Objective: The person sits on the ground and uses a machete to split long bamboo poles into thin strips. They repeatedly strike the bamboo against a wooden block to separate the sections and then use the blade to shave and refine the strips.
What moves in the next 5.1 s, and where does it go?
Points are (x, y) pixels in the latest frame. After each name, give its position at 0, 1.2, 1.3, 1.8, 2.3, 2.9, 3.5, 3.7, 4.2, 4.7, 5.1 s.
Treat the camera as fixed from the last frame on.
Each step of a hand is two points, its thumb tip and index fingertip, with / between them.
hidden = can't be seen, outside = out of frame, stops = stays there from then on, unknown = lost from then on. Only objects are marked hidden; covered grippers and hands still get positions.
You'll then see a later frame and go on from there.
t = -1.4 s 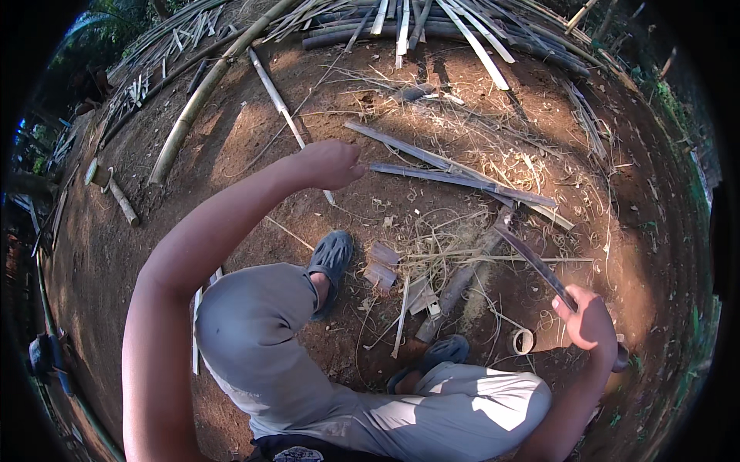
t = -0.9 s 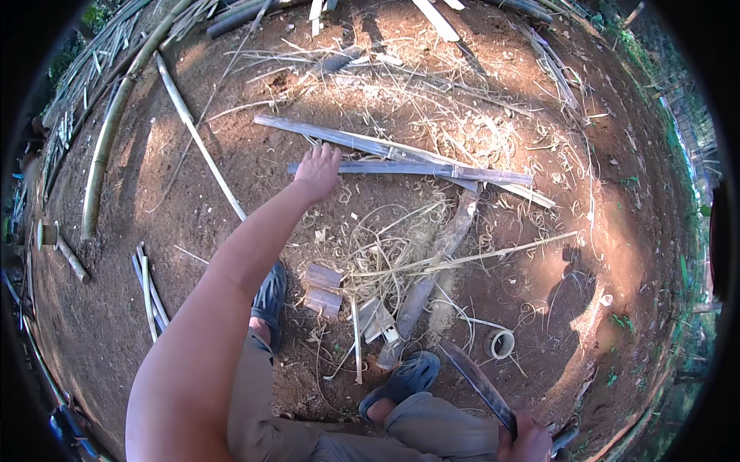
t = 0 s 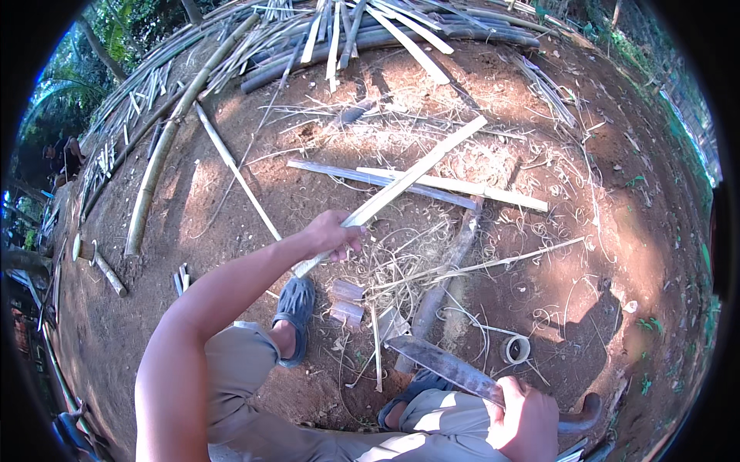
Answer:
machete with curved wooden handle: (476, 382) (478, 357) (482, 360) (475, 303) (357, 327) (341, 322) (343, 314) (327, 324) (341, 315) stops
flat bamboo strip with dark outer skin: (391, 192) (236, 225) (231, 212) (239, 228) (229, 221) (236, 226) (217, 242) (214, 243) (216, 243) stops
left hand: (362, 232)/(355, 236) (207, 177)/(220, 203) (196, 161)/(212, 181) (186, 176)/(199, 184) (183, 208)/(199, 213) (192, 214)/(205, 216) (171, 220)/(187, 225) (174, 225)/(190, 230) (182, 224)/(195, 232) (184, 220)/(196, 228) (183, 230)/(196, 234)
right hand: (492, 404)/(502, 386) (496, 383)/(506, 379) (504, 388)/(512, 381) (450, 353)/(445, 335) (351, 360)/(358, 338) (344, 345)/(349, 344) (340, 347)/(342, 339) (319, 364)/(321, 347) (339, 347)/(344, 346) (341, 347)/(349, 346) (340, 346)/(346, 352)

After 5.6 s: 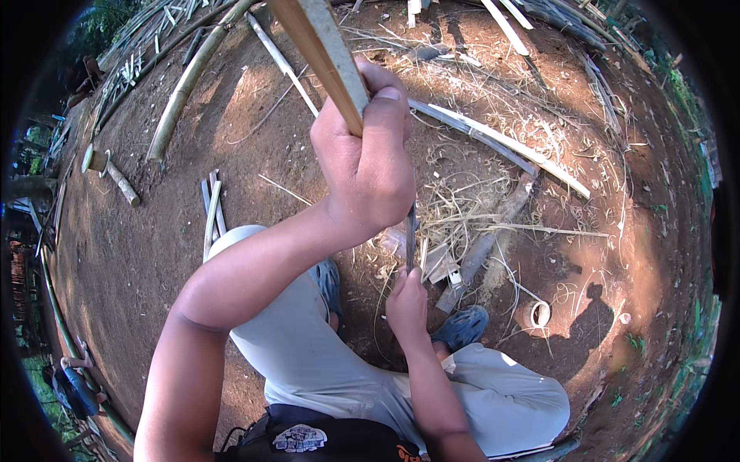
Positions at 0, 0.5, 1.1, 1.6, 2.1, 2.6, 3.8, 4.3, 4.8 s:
machete with curved wooden handle: (410, 245) (413, 241) (397, 241) (397, 242) (389, 244) (387, 238) (426, 226) (410, 229) (451, 193)
flat bamboo strip with dark outer skin: (367, 129) (367, 114) (340, 135) (320, 122) (319, 131) (319, 133) (260, 141) (257, 137) (375, 50)
left hand: (386, 83)/(392, 96) (386, 77)/(390, 88) (352, 76)/(365, 92) (336, 71)/(347, 84) (310, 68)/(320, 81) (303, 77)/(313, 90) (203, 64)/(210, 77) (202, 48)/(235, 42) (394, 119)/(409, 136)
right hand: (401, 275)/(404, 272) (402, 259)/(403, 263) (392, 267)/(391, 268) (390, 273)/(390, 272) (383, 279)/(386, 276) (387, 272)/(391, 268) (401, 258)/(413, 255) (384, 260)/(391, 260) (407, 204)/(410, 204)

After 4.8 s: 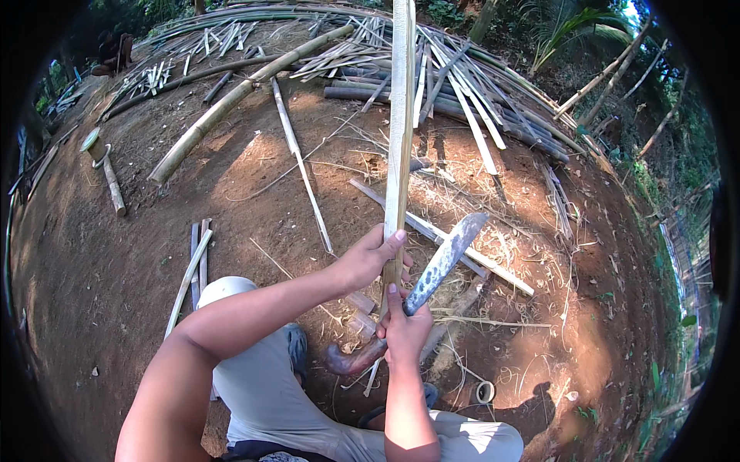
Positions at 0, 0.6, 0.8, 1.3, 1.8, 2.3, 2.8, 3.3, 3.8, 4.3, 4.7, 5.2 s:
machete with curved wooden handle: (425, 284) (472, 231) (468, 229) (414, 298) (436, 268) (519, 241) (535, 287) (435, 265) (453, 263) (498, 262) (451, 266) (395, 315)
flat bamboo strip with dark outer skin: (397, 173) (401, 176) (421, 213) (460, 234) (441, 247) (429, 308) (396, 277) (321, 206) (365, 218) (345, 245) (397, 254) (425, 286)
left hand: (401, 228)/(404, 240) (396, 198)/(414, 220) (404, 219)/(428, 248) (429, 261)/(435, 296) (415, 277)/(412, 303) (394, 323)/(383, 353) (357, 301)/(356, 343) (325, 216)/(364, 237) (275, 179)/(271, 140) (271, 225)/(260, 198) (390, 288)/(361, 286) (408, 329)/(401, 326)
right hand: (393, 288)/(393, 290) (458, 258)/(445, 270) (470, 275)/(474, 269) (449, 299)/(457, 296) (470, 264)/(474, 270) (519, 272)/(520, 274) (513, 305)/(516, 312) (399, 310)/(433, 324) (420, 310)/(454, 315) (487, 287)/(502, 305) (467, 292)/(474, 300) (438, 307)/(438, 312)

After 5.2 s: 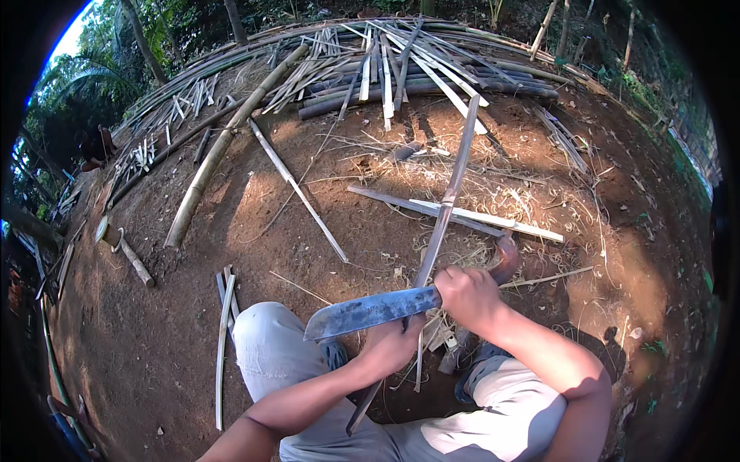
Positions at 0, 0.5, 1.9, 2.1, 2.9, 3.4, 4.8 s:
machete with curved wooden handle: (407, 303) (437, 292) (472, 240) (462, 267) (542, 228) (431, 301) (455, 255)
flat bamboo strip with dark outer skin: (428, 266) (437, 274) (437, 279) (440, 279) (440, 284) (440, 261) (426, 264)
left hand: (421, 313)/(416, 312) (419, 322)/(413, 318) (421, 336)/(417, 339) (417, 343)/(411, 344) (430, 321)/(418, 330) (429, 318)/(420, 307) (423, 316)/(411, 324)
right hand: (448, 283)/(451, 287) (482, 259)/(482, 265) (498, 258)/(498, 263) (494, 257)/(493, 262) (520, 253)/(535, 264) (465, 288)/(466, 285) (481, 266)/(484, 262)

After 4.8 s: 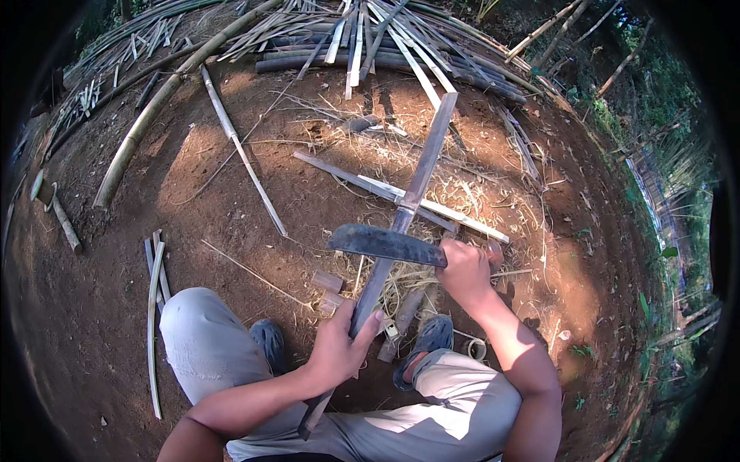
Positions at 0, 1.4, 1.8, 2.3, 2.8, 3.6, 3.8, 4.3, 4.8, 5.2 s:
machete with curved wooden handle: (412, 249) (527, 231) (428, 247) (402, 231) (411, 256) (505, 229) (422, 258) (422, 243) (399, 279) (466, 222)
flat bamboo strip with dark outer skin: (386, 260) (431, 295) (392, 270) (382, 270) (396, 282) (414, 298) (393, 290) (386, 294) (390, 297) (393, 309)
left hand: (380, 317)/(364, 323) (396, 353)/(377, 357) (377, 307)/(383, 328) (373, 323)/(366, 340) (379, 335)/(372, 346) (387, 333)/(392, 337) (381, 312)/(390, 319) (379, 321)/(380, 336) (377, 328)/(376, 340) (378, 340)/(374, 355)
right hand: (439, 265)/(443, 262) (503, 239)/(508, 249) (448, 262)/(453, 261) (438, 246)/(438, 252) (446, 246)/(446, 249) (480, 245)/(489, 258) (448, 272)/(454, 276) (448, 257)/(445, 254) (436, 266)/(435, 269) (483, 240)/(479, 242)

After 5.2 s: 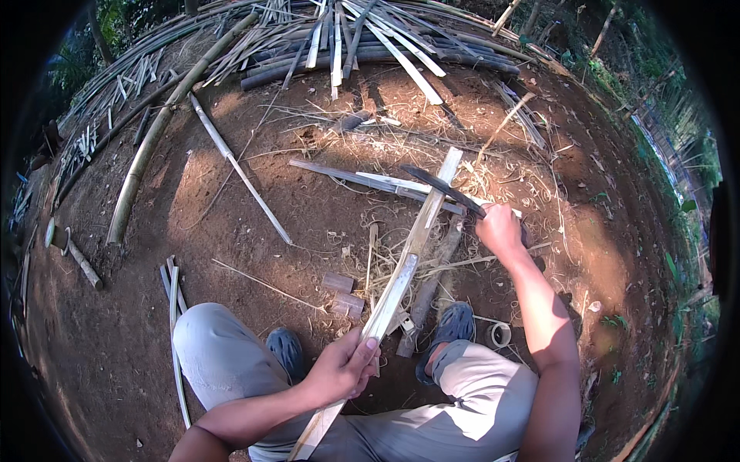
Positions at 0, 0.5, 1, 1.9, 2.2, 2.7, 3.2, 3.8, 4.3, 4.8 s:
machete with curved wooden handle: (462, 200) (464, 203) (526, 206) (431, 183) (368, 224) (374, 228) (389, 226) (308, 283) (294, 296) (298, 285)
flat bamboo strip with dark outer skin: (387, 303) (392, 299) (389, 275) (364, 177) (265, 212) (219, 246) (190, 267) (211, 267) (221, 280) (217, 276)
left hand: (373, 337)/(374, 353) (379, 337)/(377, 353) (368, 324)/(378, 338) (360, 239)/(346, 220) (123, 91)/(222, 67) (93, 152)/(180, 189) (61, 168)/(130, 219) (98, 195)/(192, 237) (87, 237)/(184, 270) (81, 246)/(174, 281)
right hand: (483, 216)/(480, 219) (480, 230)/(480, 230) (503, 230)/(513, 238) (382, 228)/(386, 219) (351, 285)/(353, 274) (352, 253)/(353, 252) (370, 248)/(370, 251) (320, 321)/(317, 309) (312, 344)/(314, 342) (313, 326)/(318, 331)

